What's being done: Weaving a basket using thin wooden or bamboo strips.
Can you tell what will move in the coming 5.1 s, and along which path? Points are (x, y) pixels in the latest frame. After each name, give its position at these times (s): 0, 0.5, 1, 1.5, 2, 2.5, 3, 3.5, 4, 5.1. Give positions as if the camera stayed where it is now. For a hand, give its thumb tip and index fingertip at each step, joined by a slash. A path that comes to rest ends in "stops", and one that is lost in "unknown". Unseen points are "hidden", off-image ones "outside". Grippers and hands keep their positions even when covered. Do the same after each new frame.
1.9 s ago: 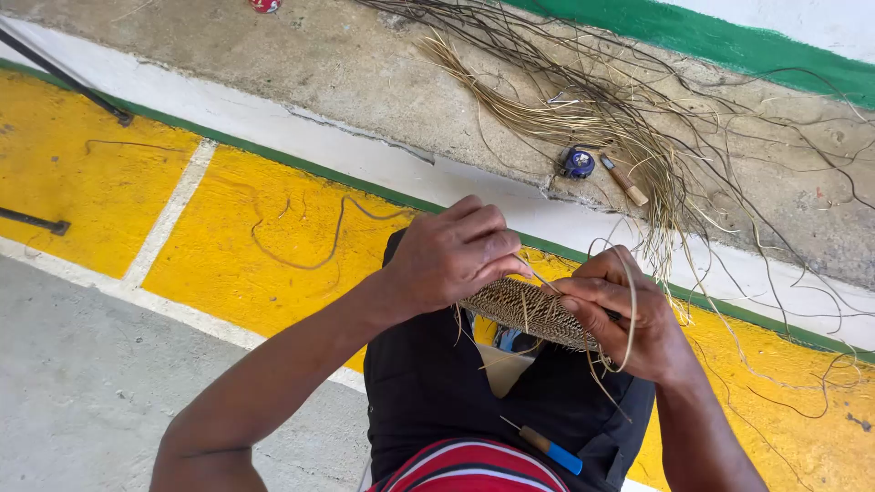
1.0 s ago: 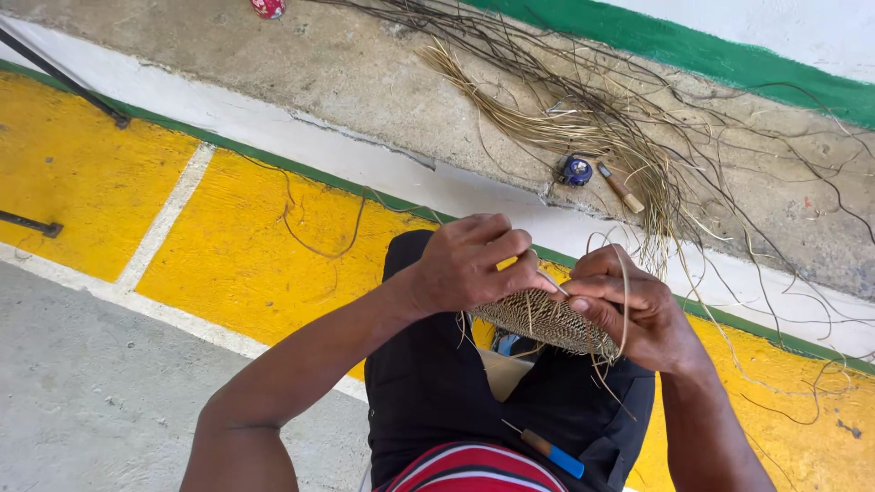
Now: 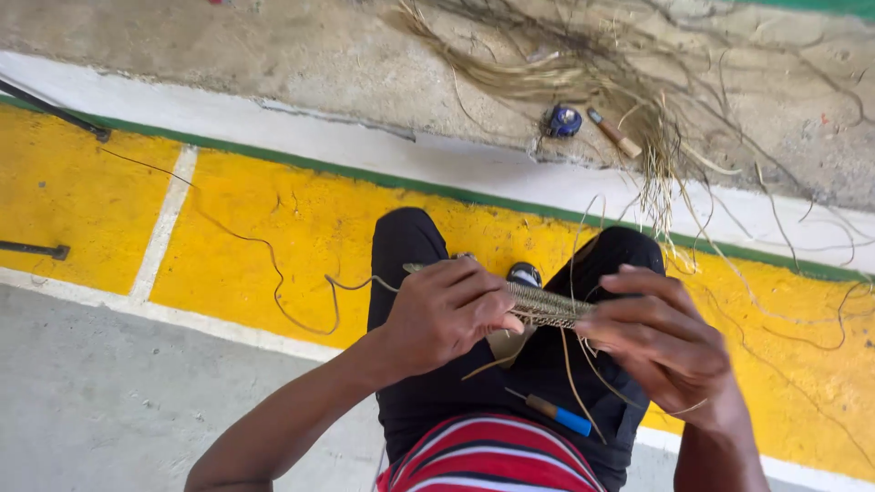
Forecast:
oval woven basket base: (509, 298) (514, 298) (519, 297) (521, 265) (519, 260) (522, 257) (520, 256) (521, 253) stops
long pale weaving strip: (643, 407) (646, 396) (642, 378) (660, 250) (632, 240) (591, 365) (570, 329) (588, 344) (586, 343) (575, 209)
left hand: (517, 332)/(507, 305) (506, 343)/(516, 325) (514, 312)/(525, 310) (551, 231)/(562, 227) (550, 236)/(556, 228) (546, 247)/(587, 230) (548, 230)/(582, 218) (551, 231)/(585, 217) (553, 234)/(583, 219) (544, 241)/(586, 230)
right hand: (595, 350)/(590, 327) (574, 352)/(580, 330) (579, 341)/(563, 320) (586, 251)/(599, 222) (592, 185)/(595, 188) (637, 213)/(626, 204) (565, 264)/(575, 242) (575, 261)/(559, 247) (557, 269)/(539, 263) outside/(648, 11)

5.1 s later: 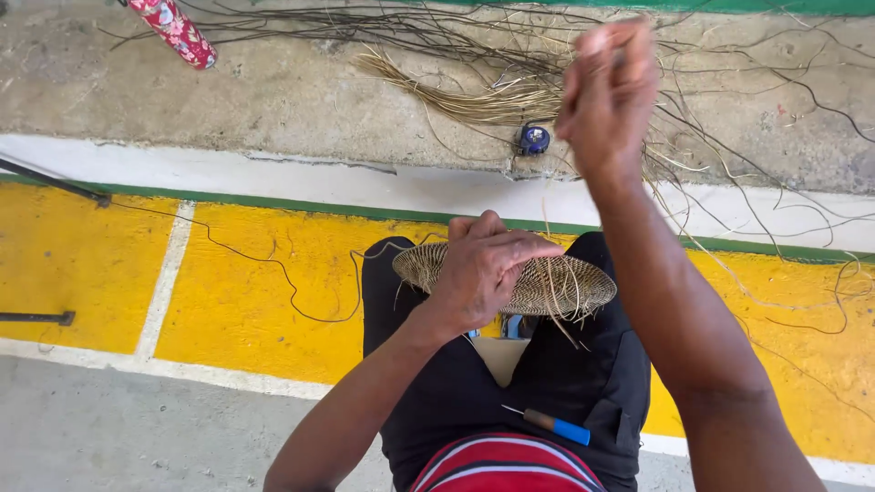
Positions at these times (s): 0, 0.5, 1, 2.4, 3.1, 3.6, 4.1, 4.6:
long pale weaving strip: (548, 232) (549, 221) (550, 207) (588, 114) (478, 393) (568, 187) (571, 152) (567, 255)
left hand: (524, 265)/(561, 251) (524, 265)/(556, 251) (540, 237)/(543, 235) (535, 252)/(543, 227) (535, 253)/(552, 232) (529, 237)/(549, 226) (529, 246)/(556, 230) (542, 246)/(563, 237)

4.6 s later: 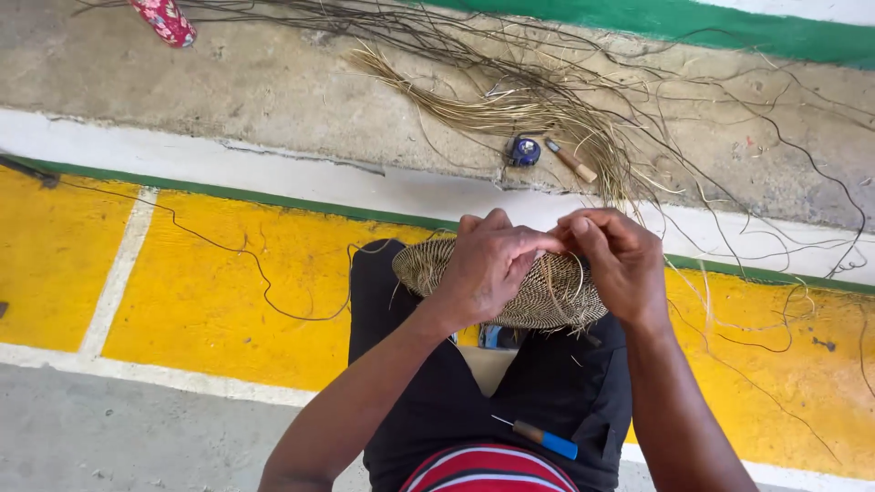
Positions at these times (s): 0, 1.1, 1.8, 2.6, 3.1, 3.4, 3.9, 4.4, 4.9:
oval woven basket base: (503, 283) (502, 285) (501, 284) (493, 287) (500, 290) (500, 300) (501, 302) (489, 291) (501, 290)
long pale weaving strip: (563, 267) hidden (532, 244) (565, 309) (549, 361) (550, 380) (592, 335) (621, 313) (655, 323)
left hand: (540, 257)/(563, 249) (536, 235)/(539, 233) (537, 218)/(539, 238) (532, 235)/(528, 244) (533, 269)/(547, 241) (523, 299)/(547, 254) (524, 278)/(541, 253) (538, 288)/(565, 263) (548, 278)/(570, 264)

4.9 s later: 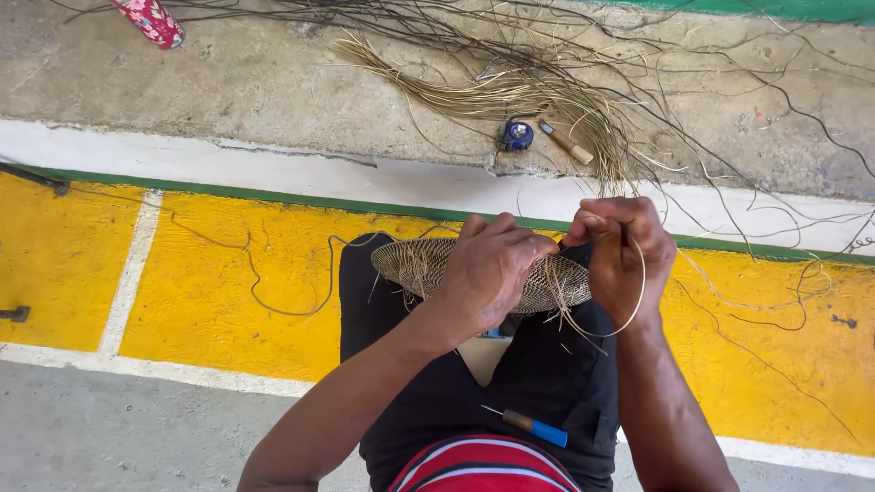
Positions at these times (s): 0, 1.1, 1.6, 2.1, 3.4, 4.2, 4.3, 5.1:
long pale weaving strip: (637, 303) (585, 275) (617, 96) (555, 265) (621, 102) (574, 259) (580, 410) (596, 394)
left hand: (531, 263)/(552, 247) (538, 260)/(565, 242) (533, 252)/(557, 242) (541, 239)/(545, 236) (534, 240)/(540, 224) (517, 258)/(544, 238) (515, 267)/(544, 249) (515, 257)/(546, 243)
right hand: (600, 210)/(594, 209) (589, 204)/(577, 204) (613, 2)/(601, 24) unknown

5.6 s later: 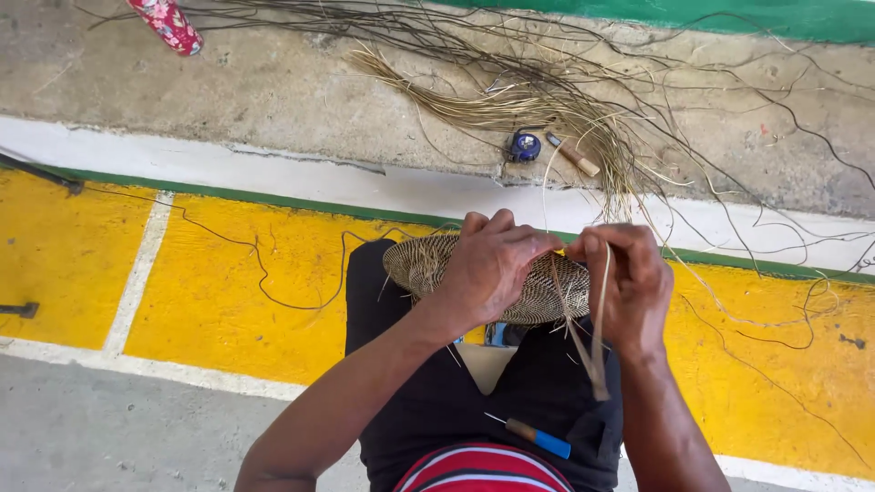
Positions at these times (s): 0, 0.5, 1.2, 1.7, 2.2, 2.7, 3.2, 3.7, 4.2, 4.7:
long pale weaving strip: (599, 369) (548, 375) (605, 317) (572, 158) (589, 215) (614, 296) (565, 191) (592, 106) (572, 403) (555, 377)
left hand: (529, 265)/(557, 244) (536, 267)/(565, 254) (539, 271)/(567, 256) (532, 275)/(561, 263) (549, 232)/(553, 231) (554, 215)/(534, 229) (534, 232)/(544, 225) (523, 233)/(548, 221) (519, 267)/(561, 243) (514, 285)/(548, 261)
right hand: (590, 235)/(595, 233) (585, 147)/(574, 161) (585, 218)/(581, 223) outside unknown

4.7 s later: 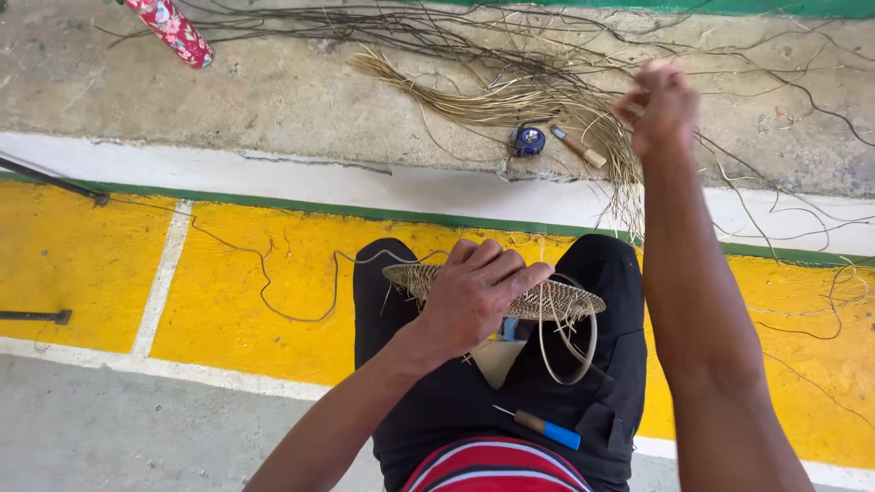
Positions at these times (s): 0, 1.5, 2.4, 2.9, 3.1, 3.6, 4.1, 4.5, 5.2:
oval woven basket base: (495, 292) (497, 292) (495, 292) (490, 292) (489, 292) (495, 318) (493, 329) (494, 345) (496, 345)
long pale weaving strip: (567, 380) (581, 152) (560, 145) (582, 147) (578, 174) (583, 428) (565, 433) (578, 478) (583, 484)
left hand: (517, 291)/(549, 266) (537, 256)/(542, 252) (539, 244)/(532, 250) (521, 255)/(541, 239) (518, 261)/(544, 242) (511, 316)/(548, 298) (512, 348)/(551, 325) (496, 383)/(489, 368) (483, 383)/(496, 361)
right hand: (634, 82)/(626, 91) (752, 186)/(721, 184) (582, 282)/(591, 278) (553, 268)/(558, 263) (545, 278)/(546, 263) (542, 288)/(534, 287) (583, 296)/(575, 276) (564, 386)/(553, 367) (566, 381)/(555, 363)

